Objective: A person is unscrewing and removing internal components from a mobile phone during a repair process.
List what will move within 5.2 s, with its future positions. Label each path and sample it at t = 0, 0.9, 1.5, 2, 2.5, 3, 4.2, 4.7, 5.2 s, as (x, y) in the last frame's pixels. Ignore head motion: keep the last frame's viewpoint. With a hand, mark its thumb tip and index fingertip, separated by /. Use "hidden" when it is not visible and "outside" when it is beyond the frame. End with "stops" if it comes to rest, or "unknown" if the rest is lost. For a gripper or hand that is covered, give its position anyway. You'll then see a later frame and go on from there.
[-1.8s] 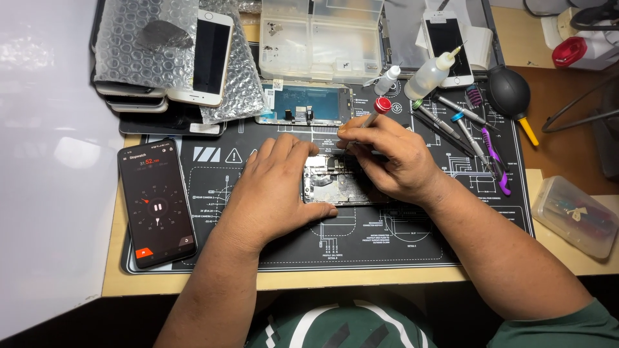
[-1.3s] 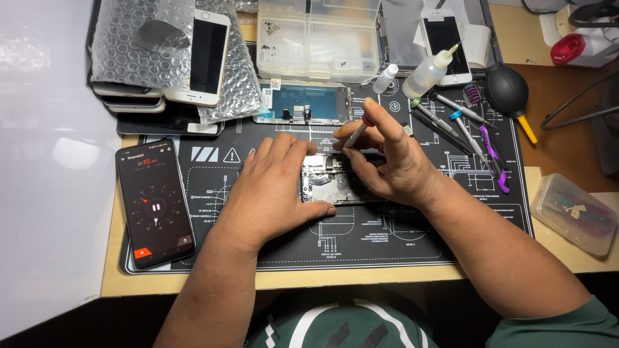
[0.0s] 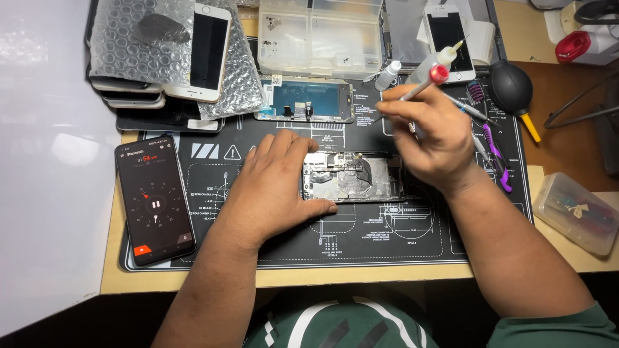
red-capped precision screwdriver: (414, 92) (404, 69) (362, 122) (351, 129) (351, 131) (343, 139) (342, 134) (348, 131) (351, 128)
right hand: (394, 119)/(382, 106) (384, 111)/(380, 77) (348, 147)/(407, 91) (341, 147)/(368, 97) (341, 148)/(366, 104) (329, 157)/(352, 122) (348, 144)/(350, 103) (342, 147)/(357, 96) (344, 146)/(362, 93)

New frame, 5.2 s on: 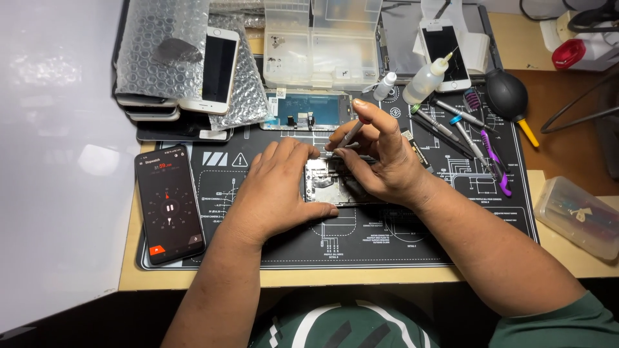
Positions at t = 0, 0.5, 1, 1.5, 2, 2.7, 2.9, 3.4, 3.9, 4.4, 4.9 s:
red-capped precision screwdriver: (348, 135) (346, 137) (342, 142) (342, 141) (404, 95) (389, 83) (393, 84) (337, 137) (324, 146) (319, 152) (313, 160)
left hand: (337, 214)/(315, 157) (336, 214)/(314, 157) (338, 214)/(316, 157) (337, 213)/(316, 156) (337, 214)/(316, 157) (336, 215)/(315, 157) (334, 213)/(317, 157) (326, 213)/(310, 159) (325, 210)/(307, 162) (327, 209)/(308, 161) (321, 207)/(314, 159)
right hand: (342, 152)/(357, 103) (339, 153)/(351, 104) (342, 153)/(345, 108) (340, 153)/(344, 111) (387, 116)/(378, 112) (381, 117)/(367, 93) (386, 112)/(372, 94) (333, 157)/(355, 100) (326, 161)/(332, 117) (320, 167)/(321, 129) (324, 164)/(315, 142)

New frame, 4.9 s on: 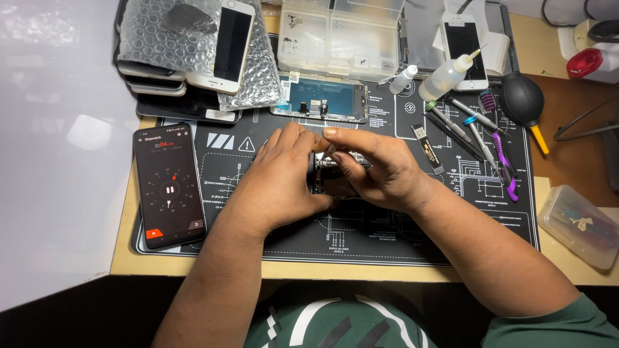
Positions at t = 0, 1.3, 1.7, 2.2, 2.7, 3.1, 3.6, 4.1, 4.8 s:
red-capped precision screwdriver: (329, 151) (340, 136) (342, 133) (417, 91) (415, 77) (419, 74) (351, 116) (347, 120) (332, 134)
right hand: (339, 156)/(333, 132) (336, 158)/(351, 103) (338, 152)/(354, 101) (394, 121)/(386, 108) (398, 112)/(394, 86) (402, 107)/(395, 83) (342, 138)/(383, 72) (341, 137)/(364, 83) (343, 141)/(337, 107)

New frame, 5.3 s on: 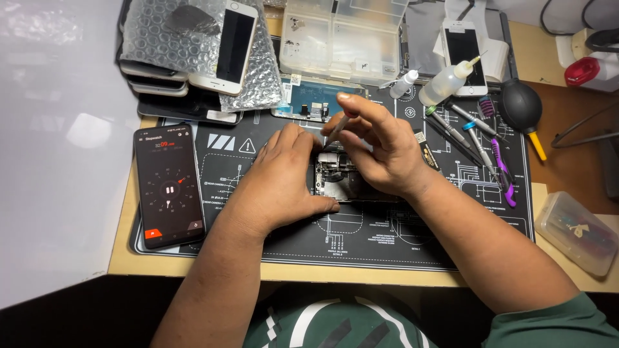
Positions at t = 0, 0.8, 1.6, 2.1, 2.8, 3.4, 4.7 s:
red-capped precision screwdriver: (336, 130) (342, 132) (422, 89) (413, 77) (443, 116) (433, 134) (440, 126)
black metal tweezers: (453, 139) (453, 139) hidden hidden hidden hidden (357, 172)
left hand: (336, 208)/(319, 149) (337, 208)/(317, 147) (338, 210)/(320, 148) (339, 209)/(320, 150) (339, 210)/(320, 149) (340, 209)/(322, 149) (319, 164)/(326, 147)
right hand: (344, 135)/(342, 99) (339, 153)/(355, 101) (408, 114)/(396, 107) (396, 115)/(391, 88) (452, 144)/(436, 133) (447, 133)/(448, 131) (372, 177)/(365, 173)

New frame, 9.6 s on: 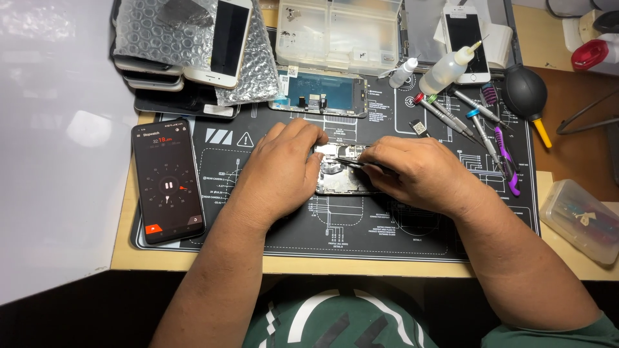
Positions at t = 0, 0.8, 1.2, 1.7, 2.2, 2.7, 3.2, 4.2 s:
black metal tweezers: (360, 164) (359, 164) (351, 168) (350, 166) (344, 171) (337, 174) (334, 174) (404, 111)
left hand: (315, 155)/(322, 143) (306, 147)/(322, 142) (306, 146)/(321, 143) (306, 145)/(321, 143) (308, 147)/(322, 142) (307, 147)/(321, 142) (305, 145)/(321, 143) (344, 195)/(322, 138)
right hand: (369, 166)/(363, 162) (368, 167)/(361, 164) (361, 167)/(357, 168) (365, 167)/(355, 165) (361, 178)/(362, 181) (348, 194)/(351, 193) (348, 195)/(346, 190) (405, 119)/(393, 106)

